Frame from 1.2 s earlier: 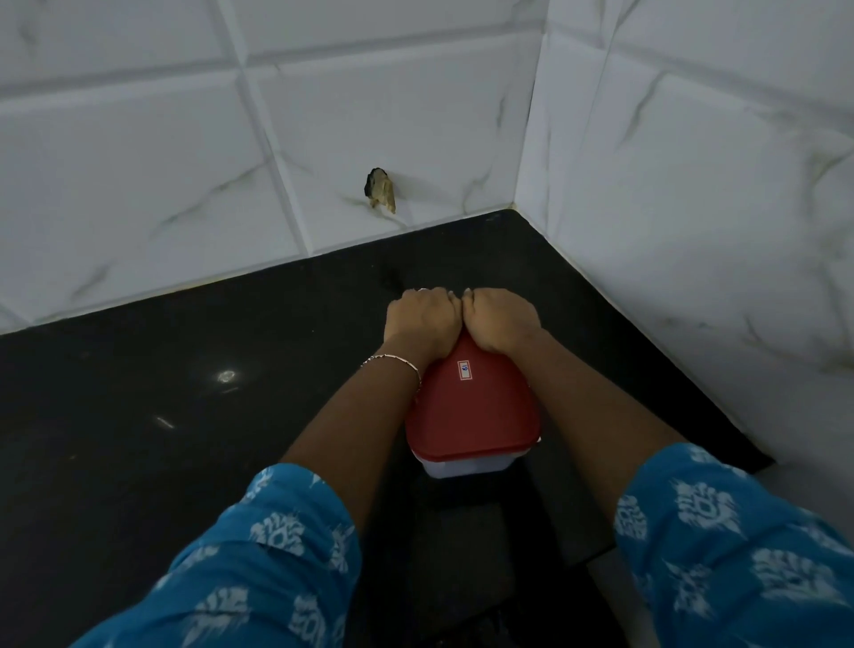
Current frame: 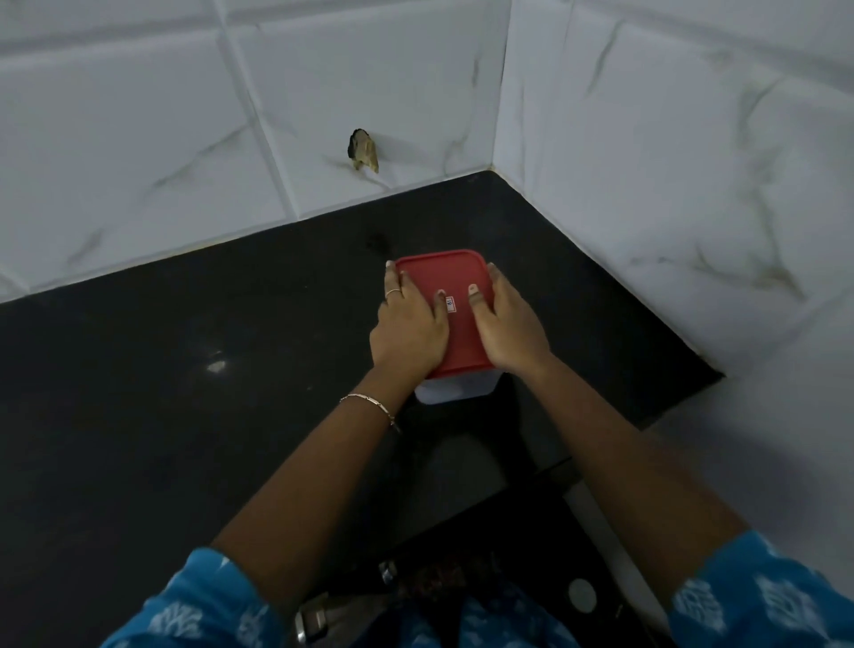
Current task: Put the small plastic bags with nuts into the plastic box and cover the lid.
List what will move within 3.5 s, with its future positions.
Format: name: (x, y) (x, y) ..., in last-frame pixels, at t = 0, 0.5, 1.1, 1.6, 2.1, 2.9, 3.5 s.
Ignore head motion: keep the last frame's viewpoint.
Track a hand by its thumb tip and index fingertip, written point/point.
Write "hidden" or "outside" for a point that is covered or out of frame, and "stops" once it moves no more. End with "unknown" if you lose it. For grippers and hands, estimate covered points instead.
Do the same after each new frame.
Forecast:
clear plastic box with red lid: (450, 321) (447, 321) (354, 309) (324, 287) stops
white plastic measuring spoon: hidden hidden (501, 335) (501, 335) (501, 335) (450, 310) (424, 313)
left hand: (441, 290)/(403, 267) (429, 298)/(385, 272) (336, 343)/(311, 345) (266, 307)/(267, 292) (262, 286)/(233, 300) (309, 356)/(271, 345) (299, 357)/(267, 348)
right hand: (471, 286)/(490, 261) (474, 287)/(490, 264) (385, 311)/(404, 304) (377, 272)/(395, 255) (376, 292)/(397, 260) (454, 331)/(451, 300) (435, 329)/(428, 303)

